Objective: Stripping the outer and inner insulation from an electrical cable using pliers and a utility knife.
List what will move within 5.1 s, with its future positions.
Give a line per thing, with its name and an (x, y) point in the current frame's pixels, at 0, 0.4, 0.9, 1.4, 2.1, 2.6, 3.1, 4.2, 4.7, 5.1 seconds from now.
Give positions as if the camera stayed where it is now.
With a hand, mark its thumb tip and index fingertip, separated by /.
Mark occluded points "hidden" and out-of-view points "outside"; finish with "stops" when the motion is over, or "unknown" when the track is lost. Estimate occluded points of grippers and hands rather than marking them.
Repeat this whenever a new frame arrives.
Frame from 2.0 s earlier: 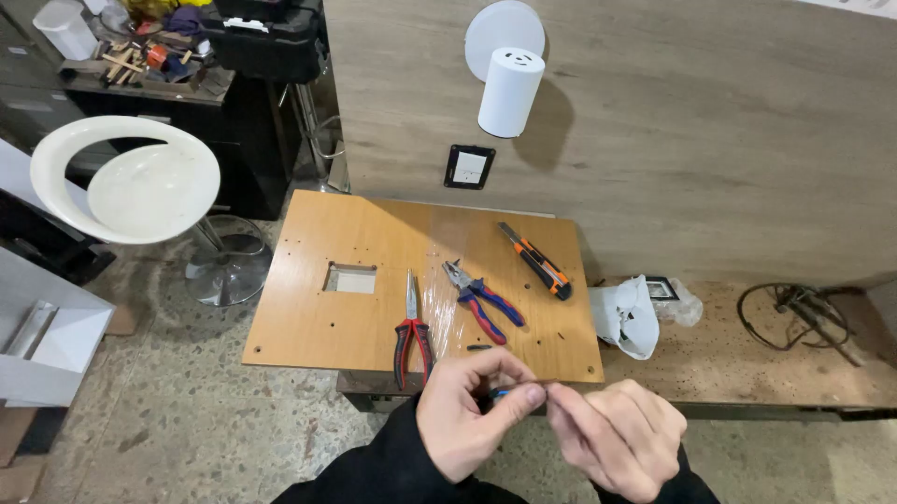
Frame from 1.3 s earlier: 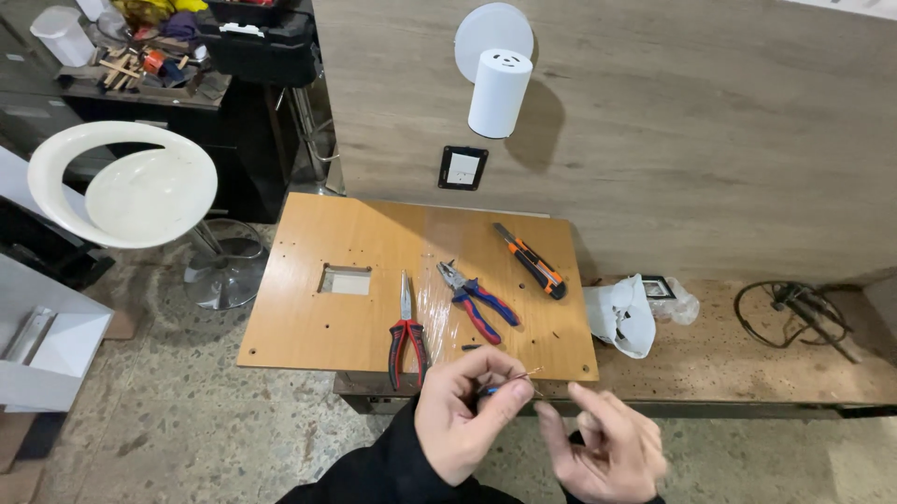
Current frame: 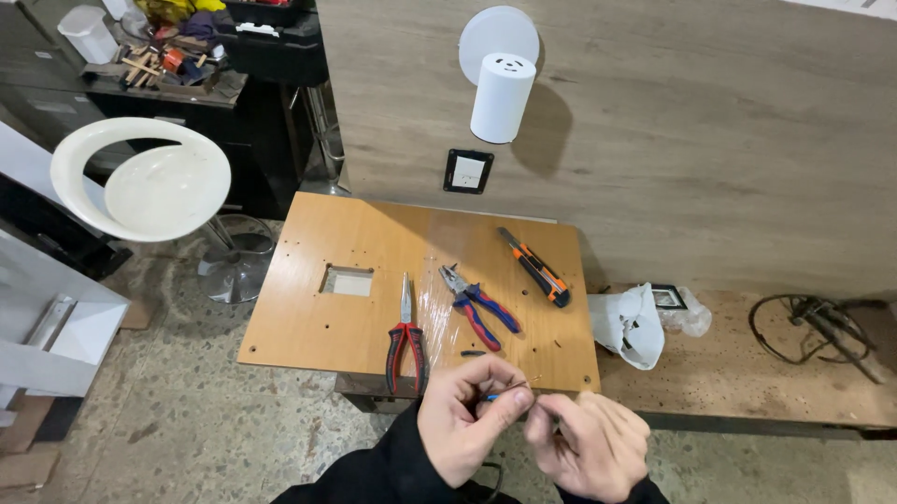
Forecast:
black electrical cable: (492, 398) (486, 393) (493, 396) (483, 392) (494, 409) (487, 413) (486, 425) (527, 429) (538, 458) (567, 482)
left hand: (525, 397)/(523, 397) (517, 390)/(514, 389) (526, 399)/(521, 397) (515, 391)/(515, 389) (522, 411)/(523, 408) (519, 414)/(522, 414) (524, 427)/(524, 430) (523, 433)/(522, 436) (566, 465)/(570, 466) (601, 481)/(604, 484)
right hand: (543, 403)/(552, 400) (546, 409)/(534, 396) (543, 401)/(551, 402) (547, 386)/(573, 387) (549, 420)/(542, 408) (545, 410)/(547, 413) (571, 397)/(574, 381) (549, 437)/(552, 420) (598, 472)/(598, 457) (631, 478)/(637, 440)

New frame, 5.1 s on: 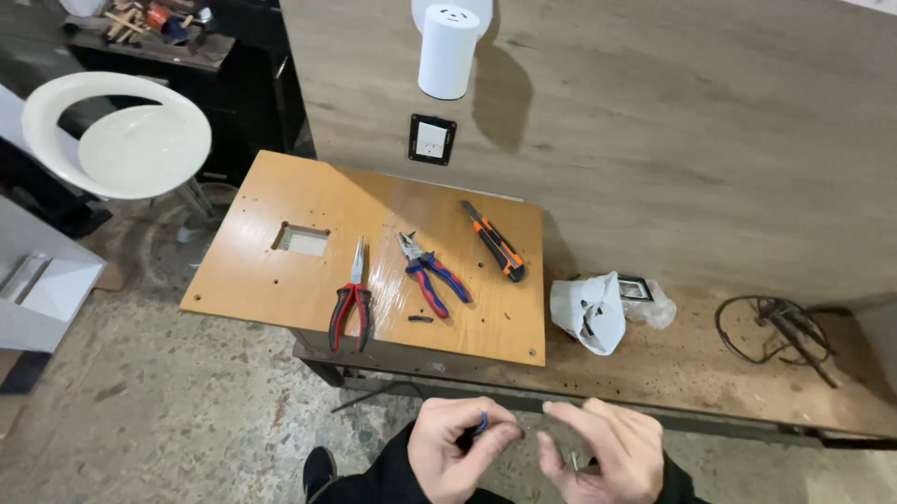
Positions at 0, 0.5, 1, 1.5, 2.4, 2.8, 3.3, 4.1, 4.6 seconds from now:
black electrical cable: (476, 428) (478, 444) (345, 443) outside outside outside outside outside outside
left hand: (509, 428)/(513, 432) (508, 443)/(512, 455) outside/(450, 502) outside outside outside outside outside (27, 471)/(82, 460)
right hand: (543, 430)/(551, 392) (534, 445)/(529, 436) (488, 487)/(484, 479) outside outside outside outside outside outside

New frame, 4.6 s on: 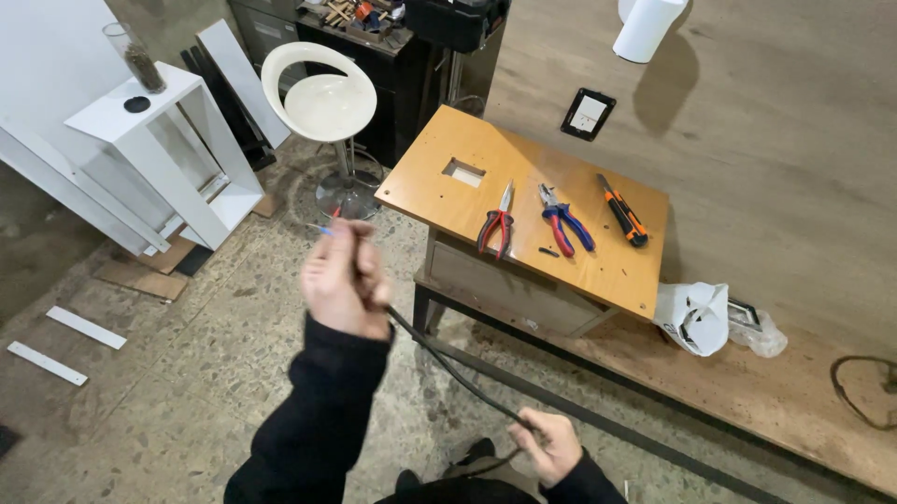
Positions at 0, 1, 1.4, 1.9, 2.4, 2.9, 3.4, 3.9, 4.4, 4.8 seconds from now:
black electrical cable: (455, 375) (499, 340) (516, 284) (520, 225) (606, 241) (630, 235) (575, 231) (547, 230) (567, 250) (595, 249)
orange and black utility knife: (624, 213) (624, 213) (624, 213) (624, 213) (624, 213) (624, 213) (624, 213) (624, 213) (623, 207) (641, 263)
blue and red combination pliers: (561, 217) (561, 217) (561, 217) (561, 217) (561, 217) (561, 217) (561, 217) (551, 162) (595, 135) (595, 135)
short black insulation piece: (548, 252) (548, 252) (536, 240) (580, 296) (594, 266) (611, 231) (631, 188) (635, 159) (638, 128) (638, 128)
left hand: (336, 225)/(362, 232) (468, 354)/(457, 344) (495, 301)/(499, 293) (506, 248)/(522, 251) (583, 252)/(604, 238) (617, 248)/(630, 230) (563, 241)/(564, 232) (533, 241)/(538, 224) (548, 269)/(556, 247) (584, 260)/(580, 244)
right hand: (514, 429)/(522, 430) (561, 341)/(588, 334) (544, 254)/(540, 243) (579, 307)/(581, 297) (692, 277)/(699, 253) (634, 231)/(642, 223) (623, 212)/(618, 207) (539, 215)/(554, 186) (612, 232)/(629, 221) (638, 285)/(641, 275)

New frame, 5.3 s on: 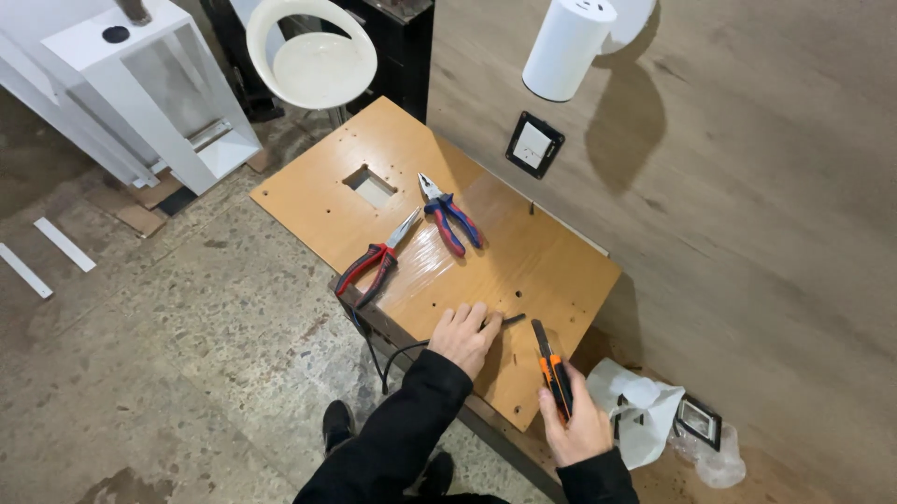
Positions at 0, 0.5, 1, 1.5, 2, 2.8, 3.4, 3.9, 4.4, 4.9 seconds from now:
black electrical cable: (507, 322) (451, 335) (463, 405) (497, 416) (557, 411) (554, 398) (536, 382) (526, 376) (471, 313) (431, 343)
orange and black utility knife: (554, 374) (577, 405) (553, 402) hidden hidden (745, 345) (709, 341) (639, 343) (623, 357) (577, 347)
left hand: (485, 335)/(497, 313) (433, 354)/(435, 333) (440, 415)/(440, 403) (479, 417)/(475, 412) (538, 417)/(539, 407) (538, 407)/(534, 396) (521, 393)/(521, 384) (504, 392)/(515, 374) (453, 342)/(465, 317) (416, 368)/(426, 356)
right hand: (544, 392)/(565, 360) (560, 419)/(578, 397) (541, 429)/(545, 408) unknown

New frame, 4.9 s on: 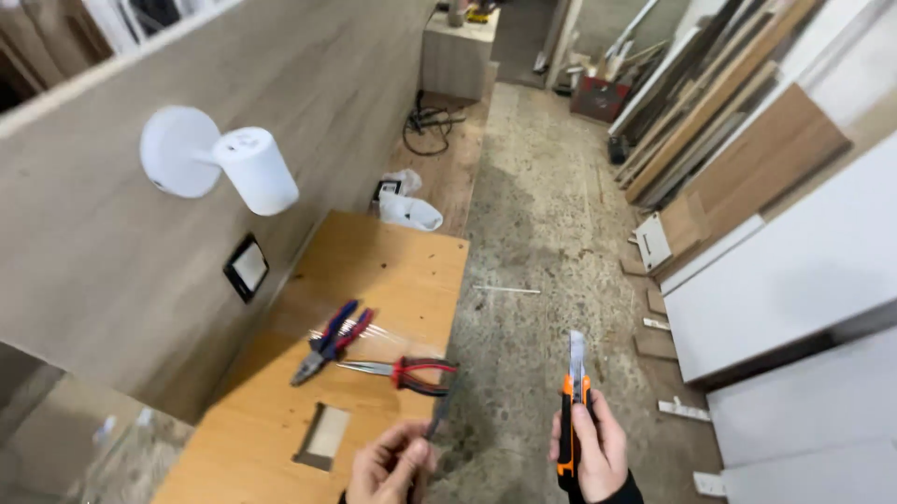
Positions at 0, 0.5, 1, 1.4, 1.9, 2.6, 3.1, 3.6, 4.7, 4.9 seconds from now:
black electrical cable: (435, 420) (460, 356) (488, 323) (517, 353) (527, 396) (515, 410) (519, 413) stops
orange and black utility knife: (573, 409) (576, 429) (552, 382) (580, 398) (581, 415) (597, 412) (562, 425) (558, 427) (546, 424) (546, 426)
left hand: (423, 450)/(432, 434) (448, 371)/(452, 360) (477, 339)/(478, 333) (493, 361)/(497, 355) (502, 401)/(516, 398) (497, 414)/(523, 407) (501, 415)/(523, 413) (506, 418)/(527, 415) (501, 417)/(521, 408) (499, 417)/(520, 408)
right hand: (581, 409)/(569, 392) (589, 436)/(575, 408) (554, 401)/(570, 368) (579, 407)/(579, 380) (582, 417)/(569, 387) (598, 396)/(592, 385) (520, 431)/(549, 406) (516, 422)/(546, 412) (519, 414)/(539, 405) (517, 412)/(536, 407)

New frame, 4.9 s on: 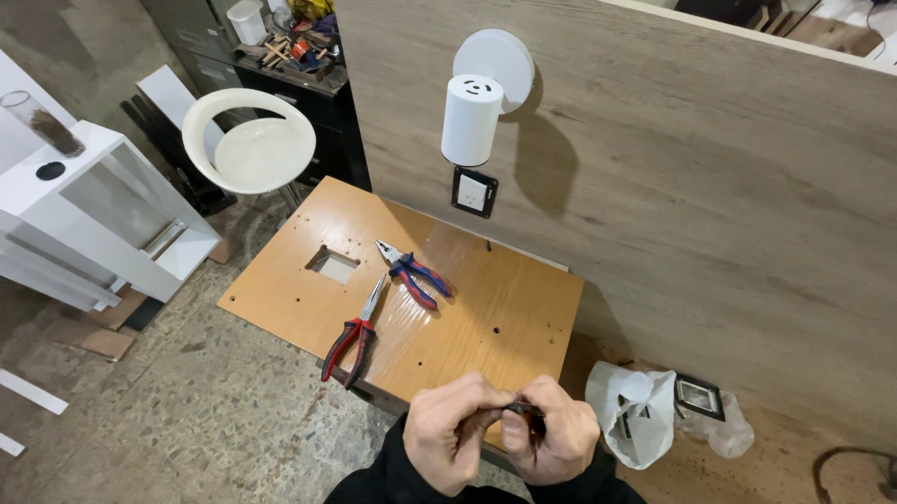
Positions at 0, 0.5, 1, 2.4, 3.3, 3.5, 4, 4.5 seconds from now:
left hand: (485, 410)/(505, 400) (485, 410)/(503, 399) (489, 410)/(505, 401) (485, 432)/(510, 404) (488, 429)/(505, 406) (490, 427)/(505, 408) stops
right hand: (503, 405)/(523, 398) (505, 403)/(520, 395) (508, 402)/(523, 396) (517, 414)/(538, 420) (516, 414)/(528, 413) (516, 415)/(527, 411) (514, 416)/(523, 417) (516, 414)/(520, 412)

